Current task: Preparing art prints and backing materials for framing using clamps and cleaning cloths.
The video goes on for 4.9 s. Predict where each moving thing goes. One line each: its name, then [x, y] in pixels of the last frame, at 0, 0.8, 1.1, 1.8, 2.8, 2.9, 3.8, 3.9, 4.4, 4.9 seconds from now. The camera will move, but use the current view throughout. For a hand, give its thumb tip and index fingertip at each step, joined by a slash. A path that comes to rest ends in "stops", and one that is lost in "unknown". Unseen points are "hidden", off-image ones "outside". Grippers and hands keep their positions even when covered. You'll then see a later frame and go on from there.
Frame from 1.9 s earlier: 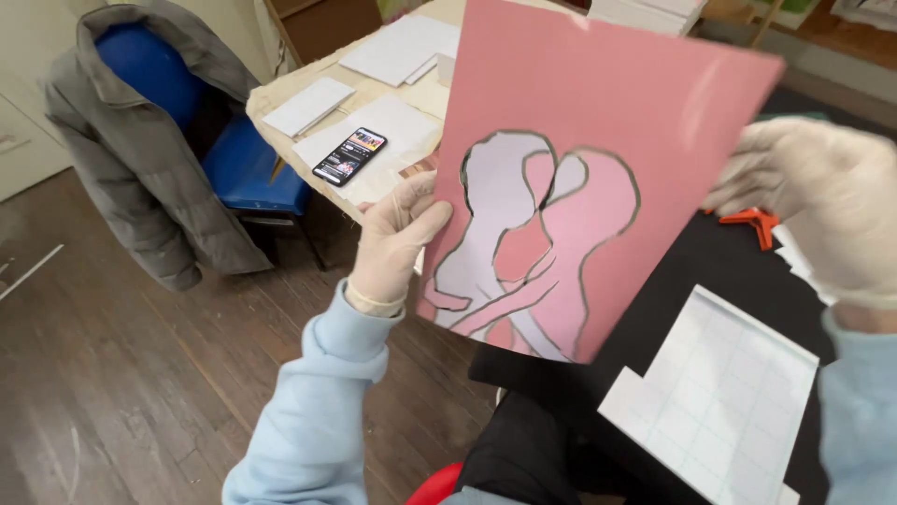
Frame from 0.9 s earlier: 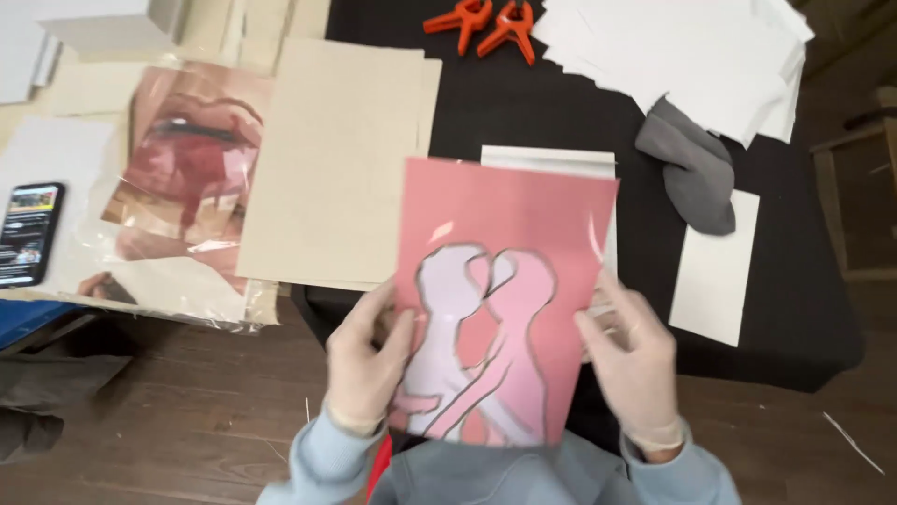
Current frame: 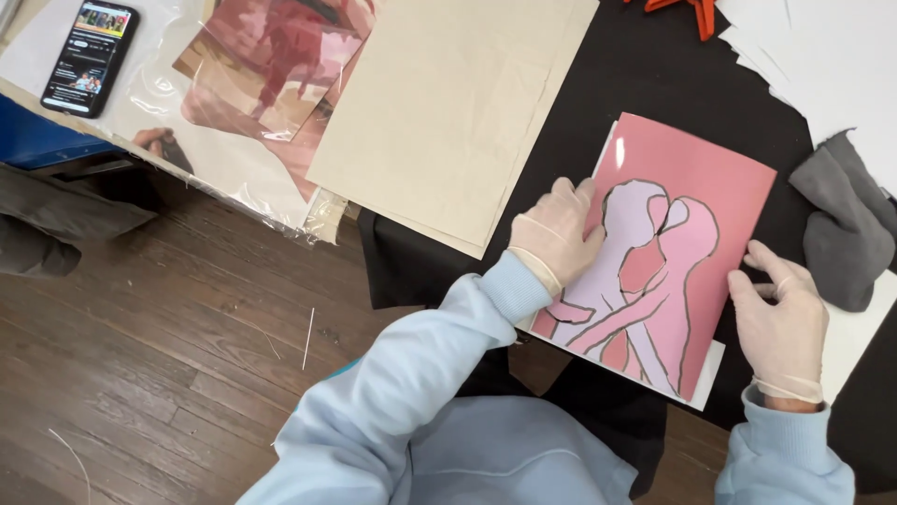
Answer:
pink art print of two embracing figures: [656, 260] [661, 246] [657, 248] [657, 252] [657, 250] [657, 250] [652, 253] [652, 252] [658, 259] [648, 291]
left hand: [602, 231]/[588, 189] [540, 346]/[594, 295] [545, 342]/[590, 295] [552, 335]/[592, 297] [547, 333]/[586, 298] [545, 334]/[585, 297] [555, 336]/[592, 296] [553, 336]/[593, 297] [550, 337]/[597, 302] [536, 337]/[586, 307]
right hand: [735, 274]/[752, 244] [668, 403]/[678, 352] [669, 399]/[674, 356] [673, 392]/[679, 355] [674, 394]/[676, 358] [673, 393]/[674, 356] [667, 393]/[674, 357] [669, 394]/[674, 358] [681, 398]/[682, 359] [686, 404]/[684, 367]

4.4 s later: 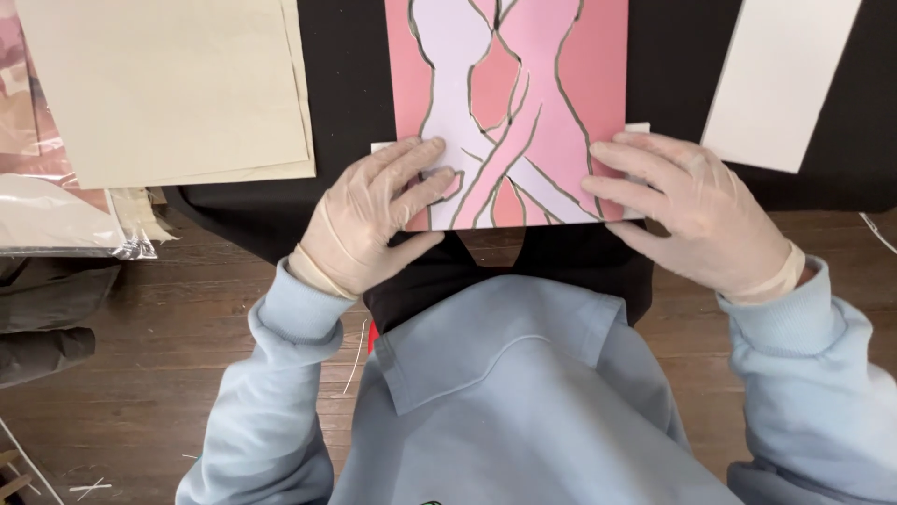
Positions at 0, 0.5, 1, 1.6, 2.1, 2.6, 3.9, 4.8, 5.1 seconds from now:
pink art print of two embracing figures: [506, 73] [510, 123] [502, 122] [502, 110] [500, 104] [503, 90] stops
left hand: [436, 234]/[451, 172] [427, 241]/[450, 182] [419, 235]/[443, 178] [436, 231]/[446, 183] [417, 206]/[448, 174] [428, 177]/[446, 165] [429, 188]/[459, 170] [403, 203]/[447, 177] [402, 194]/[444, 180]
right hand: [614, 225]/[590, 183] [619, 230]/[591, 193] [604, 231]/[587, 184] [597, 229]/[587, 188] [606, 254]/[582, 183] [599, 233]/[581, 174] [636, 191]/[588, 183] [577, 244]/[585, 183] [576, 237]/[583, 173]

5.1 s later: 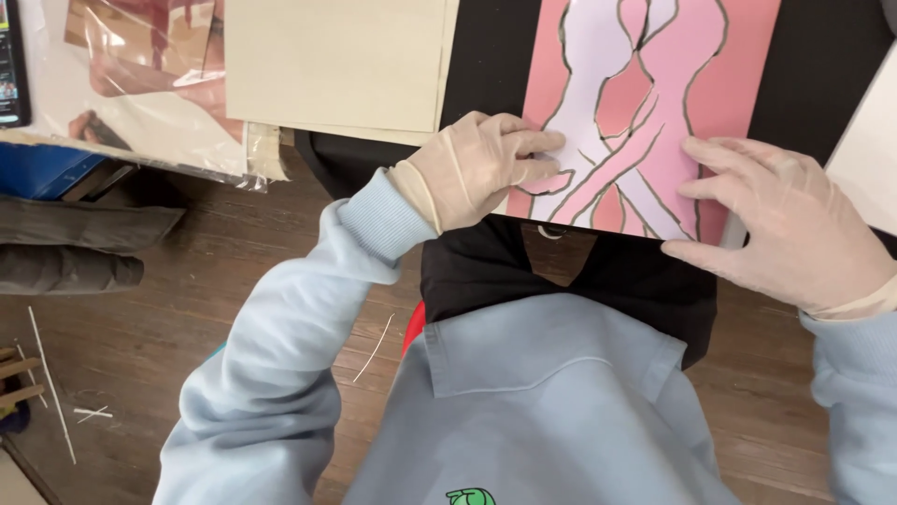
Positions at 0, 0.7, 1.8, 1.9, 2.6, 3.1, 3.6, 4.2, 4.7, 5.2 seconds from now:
left hand: [509, 172]/[554, 166] [516, 161]/[548, 161] [530, 216]/[558, 179] [533, 240]/[562, 176] [531, 227]/[564, 163] [524, 230]/[562, 164] [523, 224]/[563, 165] [520, 223]/[561, 166] stops
right hand: [671, 244]/[696, 183] [671, 248]/[698, 187] [682, 264]/[689, 195] [688, 267]/[690, 198] [693, 254]/[688, 197] [696, 259]/[685, 200] [693, 256]/[685, 200] [694, 259]/[683, 201] stops

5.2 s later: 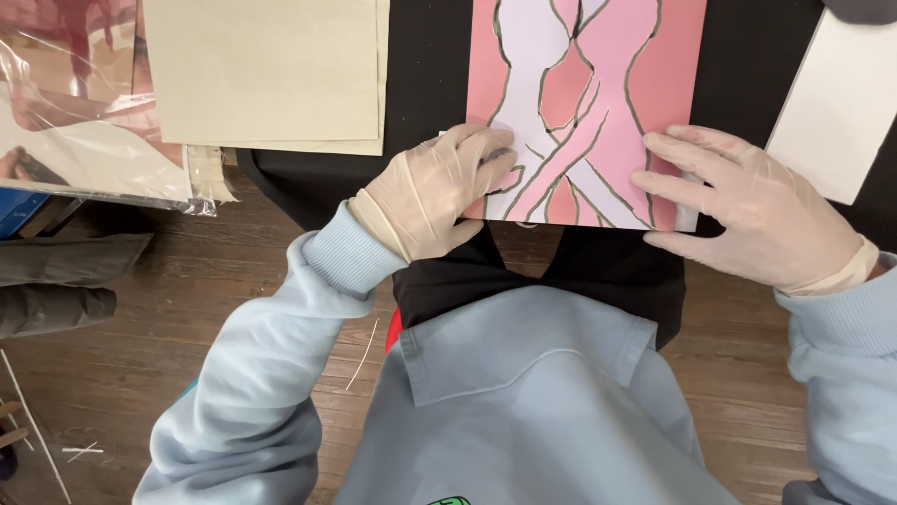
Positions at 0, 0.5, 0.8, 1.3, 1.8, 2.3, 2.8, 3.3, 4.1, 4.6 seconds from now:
left hand: [476, 214]/[511, 152] [470, 214]/[510, 155] [473, 208]/[513, 157] [473, 220]/[512, 158] [490, 234]/[512, 156] [526, 188]/[524, 156] [523, 153]/[545, 152] [514, 91]/[516, 69] [503, 139]/[502, 123] [470, 188]/[494, 147]
right hand: [653, 237]/[635, 178] [655, 236]/[637, 177] [655, 237]/[637, 178] [663, 241]/[642, 178] [647, 241]/[641, 181] [624, 217]/[613, 150] [616, 218]/[619, 162] [611, 222]/[595, 165] [610, 219]/[596, 165] [608, 214]/[592, 159]

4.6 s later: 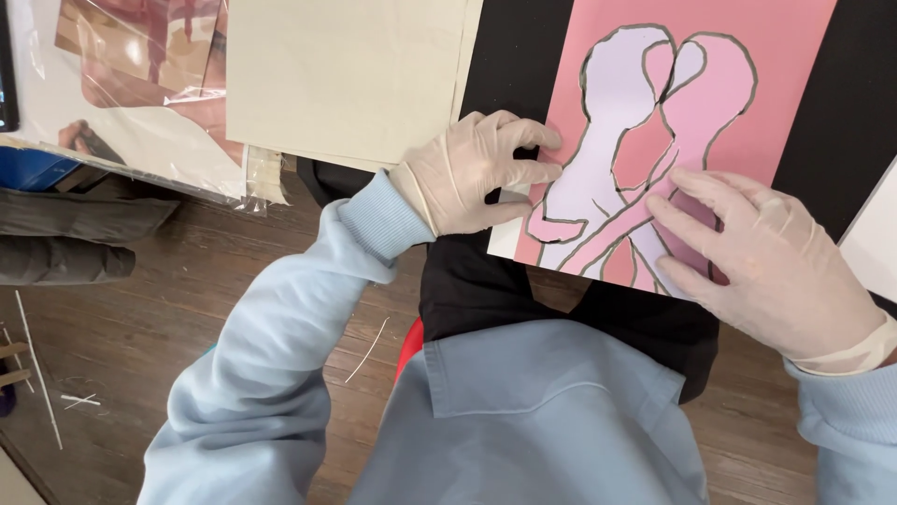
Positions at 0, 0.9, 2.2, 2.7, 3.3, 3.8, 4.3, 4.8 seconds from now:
pink art print of two embracing figures: [667, 123] [666, 125] [668, 121] [675, 110] [660, 125] [651, 127] [676, 115] [684, 106]
left hand: [526, 210]/[558, 175] [531, 213]/[553, 172] [582, 235]/[582, 145] [626, 164]/[639, 88] [615, 95]/[608, 35] [614, 97]/[605, 52] [765, 94]/[792, 43] [649, 184]/[681, 145]
right hand: [664, 256]/[657, 201] [660, 257]/[656, 203] [663, 259]/[671, 213] [667, 263]/[673, 213] [657, 271]/[659, 217] [651, 269]/[652, 217] [688, 250]/[695, 216] [678, 245]/[693, 205]

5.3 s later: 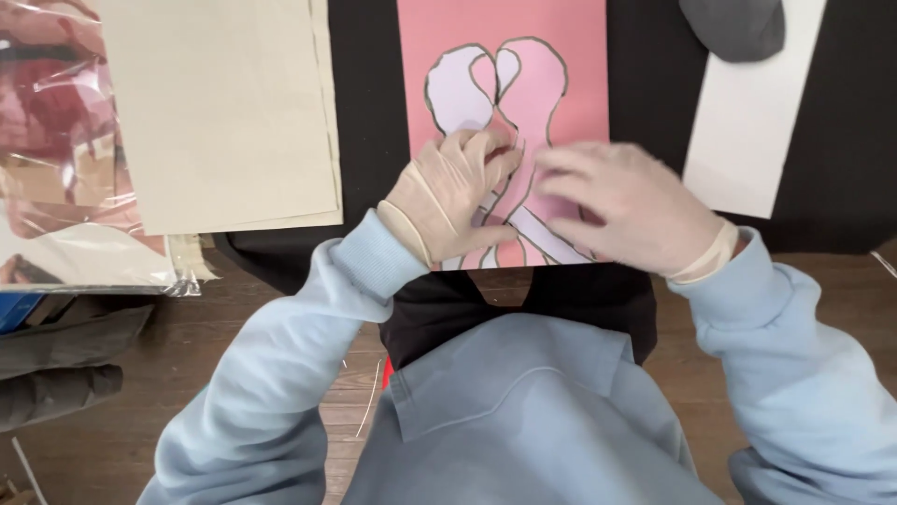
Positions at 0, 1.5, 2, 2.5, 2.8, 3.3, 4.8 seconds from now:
white rectangular card strip: [751, 109] hidden [505, 244] [509, 235] [510, 234] [504, 236] [522, 232]
left hand: [508, 235]/[515, 149] [487, 188]/[511, 154] [499, 195]/[504, 172] [483, 232]/[505, 162] [485, 230]/[511, 161] [487, 227]/[518, 163] [481, 233]/[502, 159]

